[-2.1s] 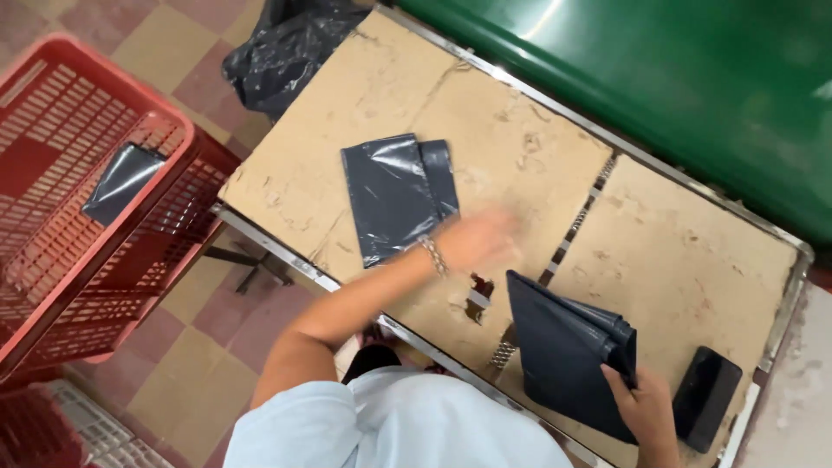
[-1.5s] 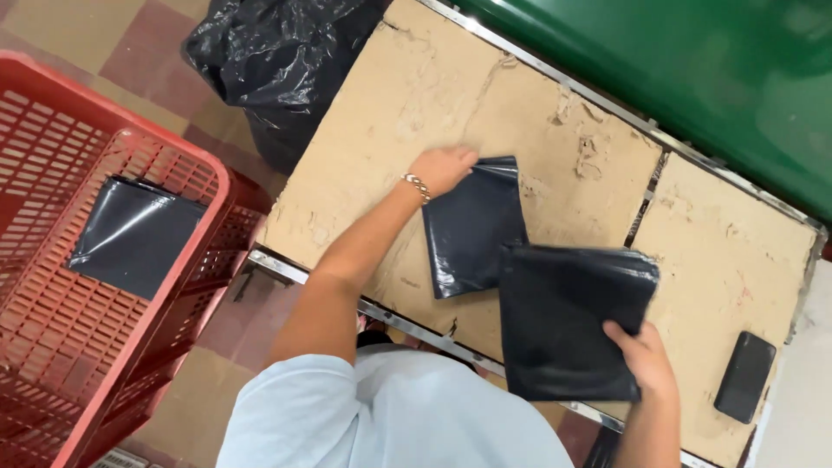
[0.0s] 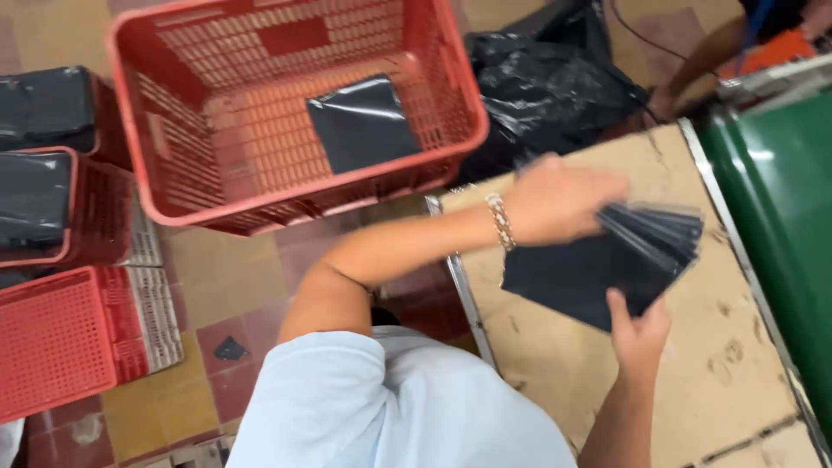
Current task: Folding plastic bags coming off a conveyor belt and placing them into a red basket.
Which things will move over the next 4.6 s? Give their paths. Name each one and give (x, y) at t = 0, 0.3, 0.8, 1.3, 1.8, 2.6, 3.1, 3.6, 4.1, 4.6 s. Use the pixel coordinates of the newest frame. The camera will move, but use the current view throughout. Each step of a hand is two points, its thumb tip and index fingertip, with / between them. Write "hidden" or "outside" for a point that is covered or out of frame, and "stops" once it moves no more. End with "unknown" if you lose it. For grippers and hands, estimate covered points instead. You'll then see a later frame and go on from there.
folded black plastic bag: (591, 266) (357, 47) (369, 131) (394, 123) stops
left hand: (614, 221)/(614, 202) outside (372, 81)/(357, 76) (484, 78)/(483, 61) (604, 329)/(615, 322) (756, 452)/(753, 436) outside (623, 375)/(611, 371) outside outside/(744, 467)
right hand: (611, 288)/(630, 274) (405, 82)/(420, 62) (390, 124)/(399, 110) (632, 337)/(640, 336) (814, 462)/outside outside (584, 392)/(577, 387) outside outside outside

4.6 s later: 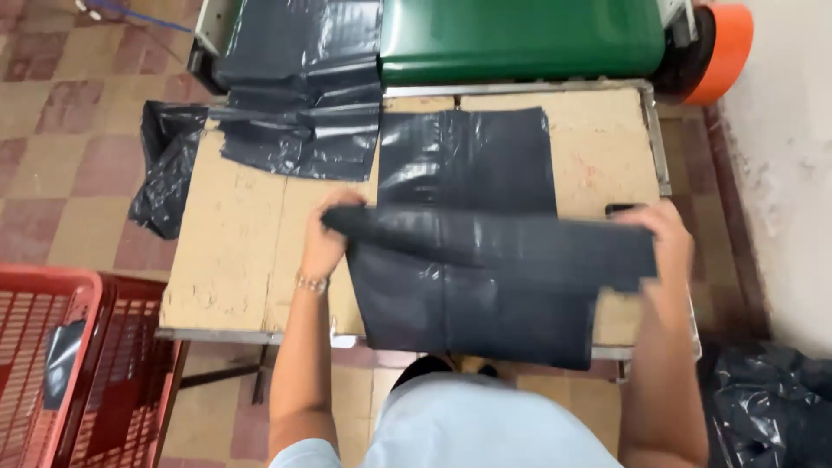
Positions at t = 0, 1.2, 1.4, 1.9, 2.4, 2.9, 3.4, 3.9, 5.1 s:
black plastic bag: (471, 247) (473, 207) (475, 244) (471, 266) (492, 260) (492, 241) (489, 239) (491, 259) (503, 252)
black plastic bag: (302, 85) (302, 85) (302, 85) (302, 85) (302, 85) (302, 85) (302, 85) (302, 85) (280, 76)
left hand: (355, 210)/(359, 206) (451, 187)/(459, 189) (395, 179)/(440, 197) (383, 224)/(373, 218) (473, 210)/(470, 207) (469, 236)/(460, 205) (435, 315)/(429, 306) (476, 271)/(466, 285) (290, 206)/(291, 201)
right hand: (623, 241)/(614, 222) (512, 134)/(526, 128) (535, 221)/(529, 209) (570, 267)/(558, 273) (546, 208)/(551, 201) (469, 210)/(475, 191) (462, 326)/(463, 273) (488, 324)/(491, 321) (340, 102)/(363, 111)

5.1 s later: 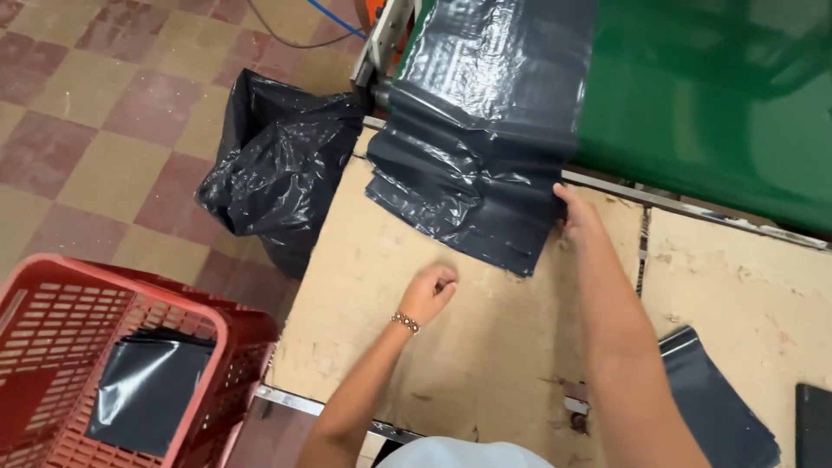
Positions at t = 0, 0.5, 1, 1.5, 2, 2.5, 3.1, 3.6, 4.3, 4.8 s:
black plastic bag: (484, 130) (471, 127) (491, 214) (531, 467) (490, 296) (489, 259) (473, 302) (481, 340) (536, 375) (549, 375)
left hand: (456, 283)/(456, 276) (500, 276)/(498, 272) (390, 256)/(375, 243) outside/(289, 461) (402, 194)/(391, 193) (432, 204)/(417, 181) (375, 216)/(407, 232) (390, 376)/(396, 335) (475, 305)/(466, 321) (488, 320)/(464, 308)
right hand: (547, 182)/(553, 189) (526, 182)/(526, 180) (543, 299)/(568, 282) outside (581, 249)/(591, 249) (555, 204)/(580, 206) (556, 348)/(560, 345) (540, 418)/(540, 377) (517, 441)/(512, 423) (545, 409)/(532, 423)

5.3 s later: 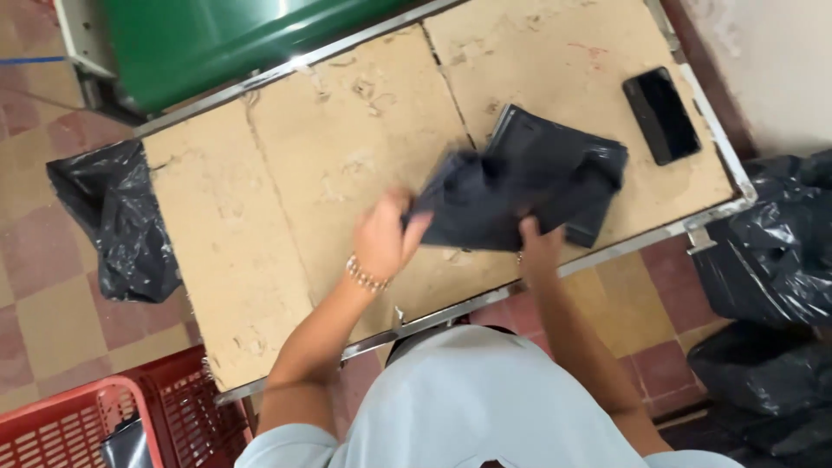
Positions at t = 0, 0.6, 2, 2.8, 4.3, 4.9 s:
black plastic bag: (487, 202) (545, 156) outside (201, 410) (154, 440) (154, 440)
left hand: (432, 213)/(410, 198) (509, 136)/(478, 129) unknown
right hand: (529, 220)/(549, 209) (591, 190)/(614, 175) outside (205, 403)/(201, 372) (477, 38)/(467, 42) (487, 13)/(495, 15)

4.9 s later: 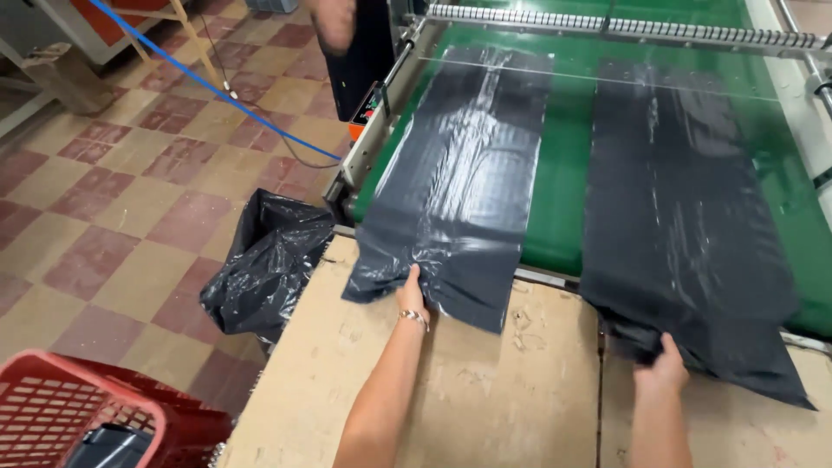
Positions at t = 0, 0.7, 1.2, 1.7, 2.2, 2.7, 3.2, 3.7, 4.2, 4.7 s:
black plastic bag: (458, 189) (404, 368) (401, 389) (399, 405) (399, 408) (385, 409) outside (426, 332) (443, 323) (437, 319)
black plastic bag: (682, 227) (672, 418) stops
left hand: (416, 265)/(418, 275) outside (371, 441)/(371, 443) outside outside outside outside (335, 258)/(354, 260) (381, 291)/(369, 277) (400, 287)/(419, 296)
right hand: (668, 330)/(673, 333) outside/(498, 465) outside outside outside outside/(440, 461) outside (514, 284)/(530, 279) (509, 255)/(533, 239) (497, 282)/(514, 272)

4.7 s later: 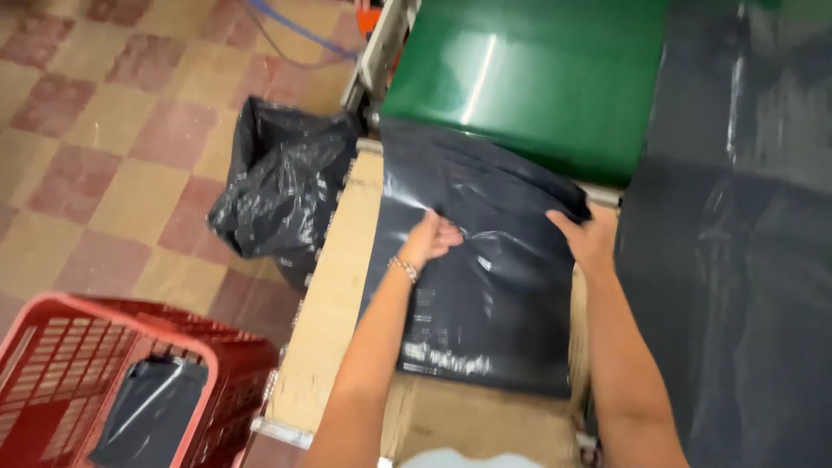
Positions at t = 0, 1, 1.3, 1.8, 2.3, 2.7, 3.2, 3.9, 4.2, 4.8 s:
black plastic bag: (478, 257) (455, 333) (459, 329) (462, 335) (472, 372) (475, 366) (422, 382) stops
black plastic bag: (734, 227) (734, 227) (734, 227) (734, 227) (734, 227) (734, 227) (734, 227) (747, 353) (772, 358) (808, 387)
left hand: (431, 219)/(451, 229) (361, 344)/(369, 317) (354, 347)/(363, 325) (375, 376)/(373, 376) (413, 326)/(420, 350) (426, 333)/(415, 328) (598, 413)/(595, 381) outside outside (583, 452)/(600, 429)
right hand: (546, 216)/(566, 204) (549, 369)/(537, 351) (549, 369)/(556, 348) (477, 407)/(477, 378) (491, 426)/(486, 421) (513, 402)/(503, 399) (801, 409)/outside outside outside outside

